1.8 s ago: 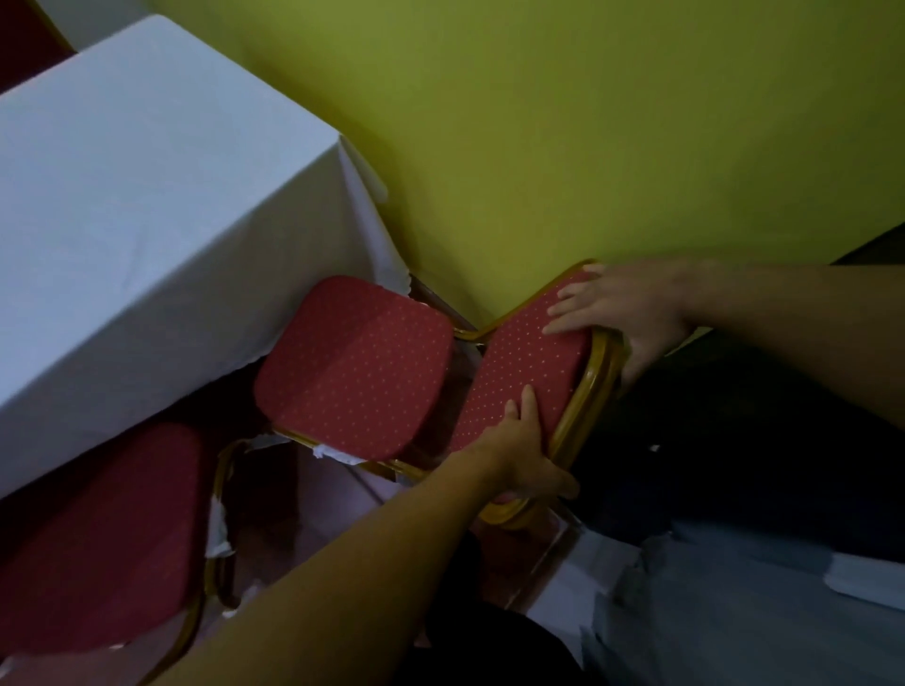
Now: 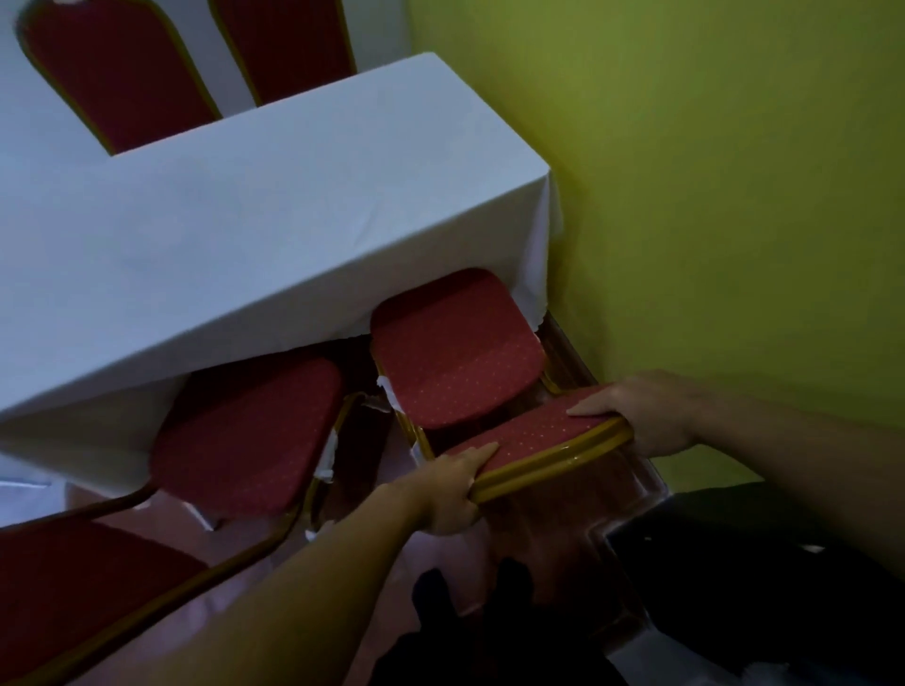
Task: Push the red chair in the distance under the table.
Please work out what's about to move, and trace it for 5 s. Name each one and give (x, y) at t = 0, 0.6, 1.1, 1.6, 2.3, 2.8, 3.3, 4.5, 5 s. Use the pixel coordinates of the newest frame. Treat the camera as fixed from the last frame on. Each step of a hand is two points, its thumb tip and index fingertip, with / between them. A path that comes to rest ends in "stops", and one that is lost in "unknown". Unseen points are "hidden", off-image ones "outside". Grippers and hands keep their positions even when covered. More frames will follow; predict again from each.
red padded chair with gold frame: (478, 396) (475, 382) (475, 388) (476, 387) (459, 384) stops
left hand: (477, 502)/(493, 434) (471, 482)/(490, 420) (469, 485)/(489, 417) (463, 487)/(487, 421) (430, 488)/(458, 419) (434, 487)/(459, 419) (426, 484)/(457, 417) (429, 488)/(455, 419) (442, 488)/(454, 455)
right hand: (620, 439)/(561, 409) (619, 409)/(561, 391) (615, 412)/(559, 390) (616, 414)/(553, 396) (576, 410)/(523, 390) (574, 416)/(523, 391) (570, 417)/(521, 390) (571, 417)/(523, 395) (563, 428)/(524, 394)

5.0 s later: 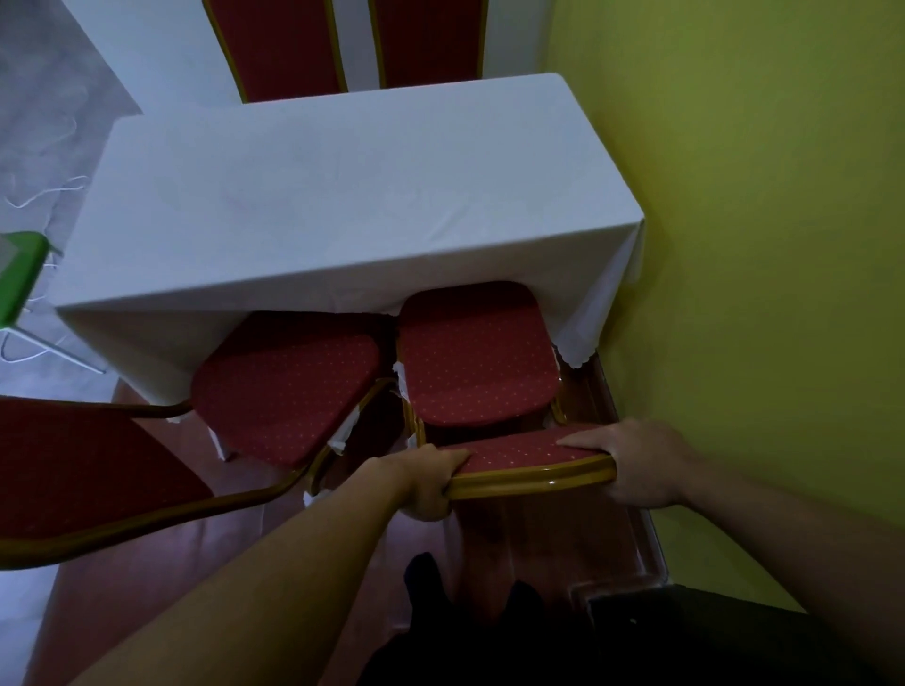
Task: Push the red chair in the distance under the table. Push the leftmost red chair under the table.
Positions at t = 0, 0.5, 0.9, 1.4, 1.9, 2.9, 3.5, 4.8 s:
red padded chair with gold frame: (238, 429) (238, 429) (238, 429) (238, 429) (238, 429) (249, 418) (266, 427) (288, 425)
left hand: (446, 504)/(466, 475) (399, 426)/(394, 393) (287, 324)/(281, 280) (160, 332)/(163, 275) outside outside outside/(20, 480) (27, 531)/(106, 469)
right hand: (581, 481)/(549, 435) (462, 397)/(474, 357) (341, 312)/(372, 268) (222, 312)/(271, 258) outside/(99, 353) outside (99, 544)/(50, 494) (181, 501)/(146, 471)

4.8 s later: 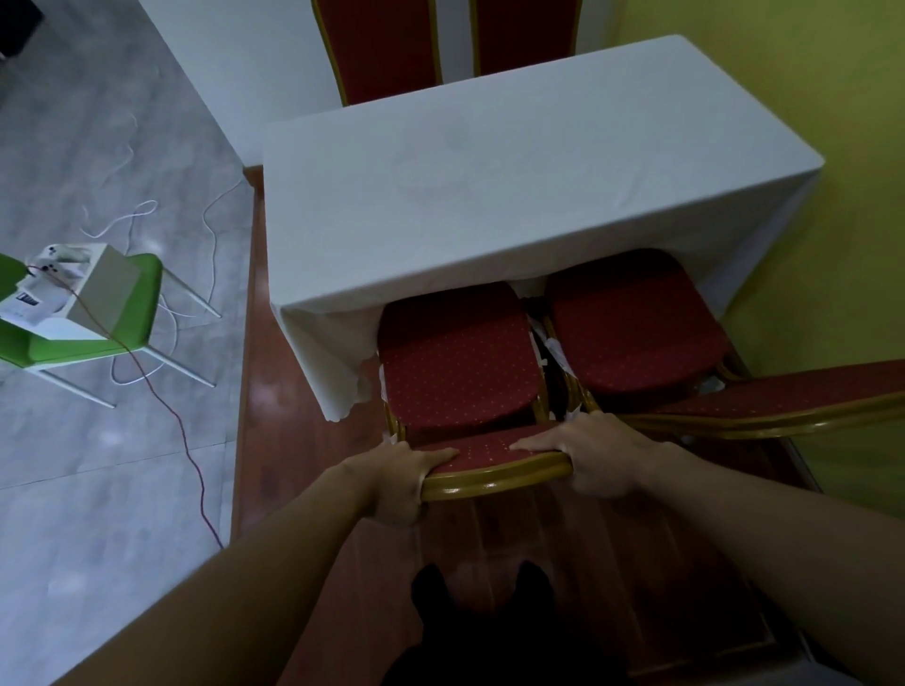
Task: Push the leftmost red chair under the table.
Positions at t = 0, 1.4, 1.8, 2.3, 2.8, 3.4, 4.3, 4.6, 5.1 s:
red padded chair with gold frame: (470, 407) (477, 408) (476, 407) (479, 406) (480, 406) (481, 407) (549, 399) stops
left hand: (430, 498)/(460, 439) (451, 499)/(474, 441) (443, 505)/(482, 436) (443, 502)/(486, 440) (443, 501)/(482, 441) (521, 492)/(500, 432) (876, 453)/(826, 374) (829, 431)/(833, 382) (829, 414)/(830, 364)
right hand: (550, 460)/(502, 437) (564, 463)/(520, 439) (563, 467)/(519, 437) (567, 462)/(521, 438) (565, 465)/(523, 438) (567, 479)/(537, 428) outside/(836, 379) outside/(876, 375) outside/(859, 363)

